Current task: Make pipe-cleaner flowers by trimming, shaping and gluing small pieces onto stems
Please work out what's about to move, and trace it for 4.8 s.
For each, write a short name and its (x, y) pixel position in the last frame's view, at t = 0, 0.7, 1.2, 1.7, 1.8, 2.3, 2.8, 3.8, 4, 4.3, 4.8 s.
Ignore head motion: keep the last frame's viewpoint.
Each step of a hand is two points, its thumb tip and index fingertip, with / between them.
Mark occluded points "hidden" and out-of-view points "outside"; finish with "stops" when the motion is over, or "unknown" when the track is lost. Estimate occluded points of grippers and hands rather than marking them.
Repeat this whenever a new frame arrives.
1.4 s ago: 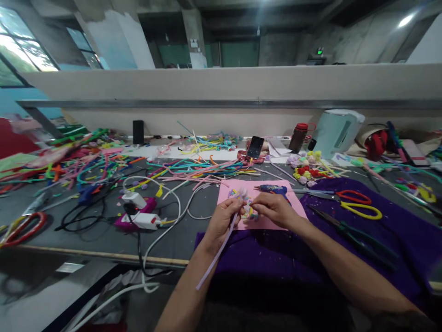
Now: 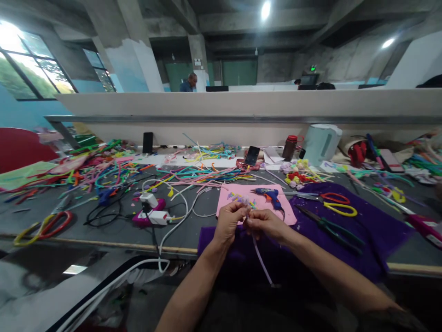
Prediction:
lilac pipe-cleaner flower stem: (256, 247) (251, 241) (232, 232) (232, 232) (234, 233) (235, 236) (236, 235) (234, 236) (234, 236) (237, 237) (244, 229)
left hand: (250, 209)/(247, 214) (244, 209)/(243, 211) (227, 205)/(226, 206) (230, 206)/(230, 207) (232, 206)/(232, 207) (232, 207)/(233, 210) (233, 207)/(233, 211) (232, 208)/(232, 211) (233, 208)/(232, 212) (236, 205)/(235, 208) (241, 200)/(241, 205)
right hand: (247, 222)/(249, 228) (272, 248)/(262, 242) unknown

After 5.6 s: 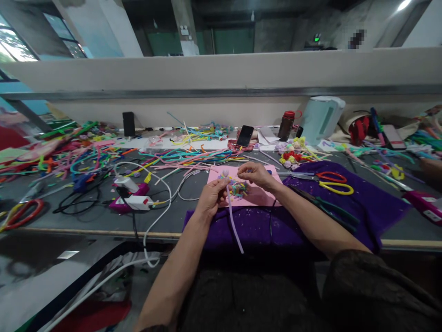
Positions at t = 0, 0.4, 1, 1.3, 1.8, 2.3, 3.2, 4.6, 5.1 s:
blue hot glue gun: (269, 172) (269, 172) (269, 172) (269, 172) (265, 173) (261, 173) (262, 157) (252, 174) (251, 176)
left hand: (230, 180)/(230, 184) (233, 175)/(233, 180) (234, 180)/(234, 185) (231, 181)/(231, 185) (228, 179)/(227, 183) (227, 179)/(226, 182) (215, 176)/(216, 181) (224, 179)/(223, 183) (224, 179)/(223, 183)
right hand: (241, 176)/(240, 176) (239, 175)/(238, 178) (237, 181)/(237, 183) (235, 180)/(237, 183) (245, 169)/(241, 172) (261, 181)/(269, 183) (259, 172)/(261, 168) (250, 189)/(254, 182) (251, 190)/(251, 181)

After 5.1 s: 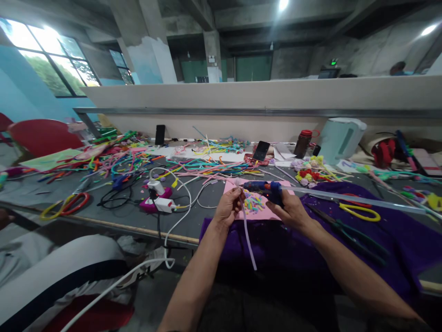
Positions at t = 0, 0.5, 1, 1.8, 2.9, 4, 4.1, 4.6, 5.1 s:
lilac pipe-cleaner flower stem: (246, 225) (244, 226) (244, 227) (243, 226) (241, 233) (233, 228) stops
blue hot glue gun: (268, 189) (269, 189) (270, 188) (275, 182) hidden (259, 186) stops
left hand: (244, 189)/(242, 193) (244, 190)/(242, 194) (244, 191)/(243, 194) (246, 191)/(245, 195) (250, 194)/(252, 196) (256, 201)/(258, 206) (257, 203)/(259, 209) (259, 206)/(258, 213) (258, 207)/(257, 213)
right hand: (269, 203)/(269, 194) (269, 203)/(270, 194) (269, 202)/(271, 195) (274, 187)/(276, 182) (257, 197)/(254, 193) (266, 190)/(263, 192) (265, 193)/(263, 195) (265, 199)/(263, 200) (264, 199)/(262, 202)

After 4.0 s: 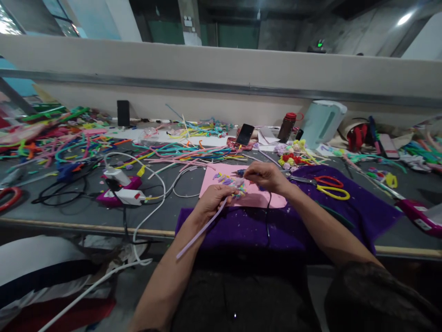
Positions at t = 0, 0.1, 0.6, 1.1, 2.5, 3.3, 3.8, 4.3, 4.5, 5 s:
lilac pipe-cleaner flower stem: (211, 219) (209, 218) (207, 219) (208, 219) (221, 210) (232, 208) (229, 210) (211, 209) (207, 207) (199, 208)
left hand: (237, 190)/(239, 195) (238, 191)/(240, 197) (240, 195)/(239, 202) (239, 195)/(238, 202) (225, 178)/(228, 180) (223, 177)/(226, 180) (224, 179)/(224, 182) (220, 177)/(222, 179) (216, 176)/(218, 178) (202, 175)/(205, 176)
right hand: (247, 178)/(245, 179) (247, 181)/(244, 183) (246, 186)/(244, 188) (245, 187)/(244, 189) (247, 177)/(243, 176) (226, 187)/(230, 193) (226, 185)/(229, 195) (242, 174)/(244, 180) (243, 182)/(244, 186) (243, 188)/(241, 190)

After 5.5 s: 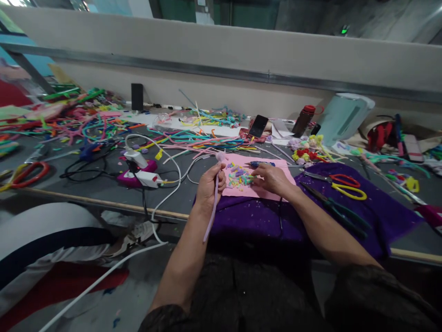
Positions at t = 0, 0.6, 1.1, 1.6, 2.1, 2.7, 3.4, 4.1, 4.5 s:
lilac pipe-cleaner flower stem: (215, 197) (216, 199) (218, 199) (217, 201) (224, 201) (231, 205) stops
left hand: (222, 165)/(225, 167) (223, 165)/(226, 168) (226, 167)/(229, 169) (228, 168)/(230, 170) (231, 170)/(232, 172) (235, 171)/(234, 179) (235, 171)/(232, 181) (237, 173)/(234, 181) (237, 175)/(234, 180)
right hand: (255, 180)/(252, 178) (240, 175)/(239, 175) (239, 175)/(239, 174) (240, 174)/(238, 175) (244, 166)/(240, 165) (239, 173)/(239, 176) (241, 167)/(240, 174) (239, 173)/(241, 176) (240, 173)/(241, 177)

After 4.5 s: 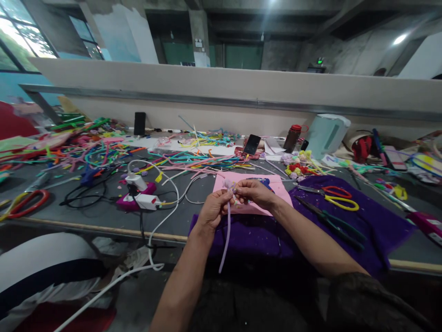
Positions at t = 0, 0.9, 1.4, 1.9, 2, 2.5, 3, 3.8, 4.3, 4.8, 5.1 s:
blue hot glue gun: (265, 184) (265, 184) (262, 183) (270, 165) (274, 164) (262, 173) (262, 177) (257, 193) (255, 194) stops
right hand: (236, 191)/(238, 195) (253, 178)/(250, 181) (266, 189)/(271, 191) (274, 170)/(272, 174) (276, 171)/(273, 172) (263, 188)/(262, 179) (263, 195)/(261, 181) (262, 203)/(262, 197) (261, 204)/(259, 192) stops

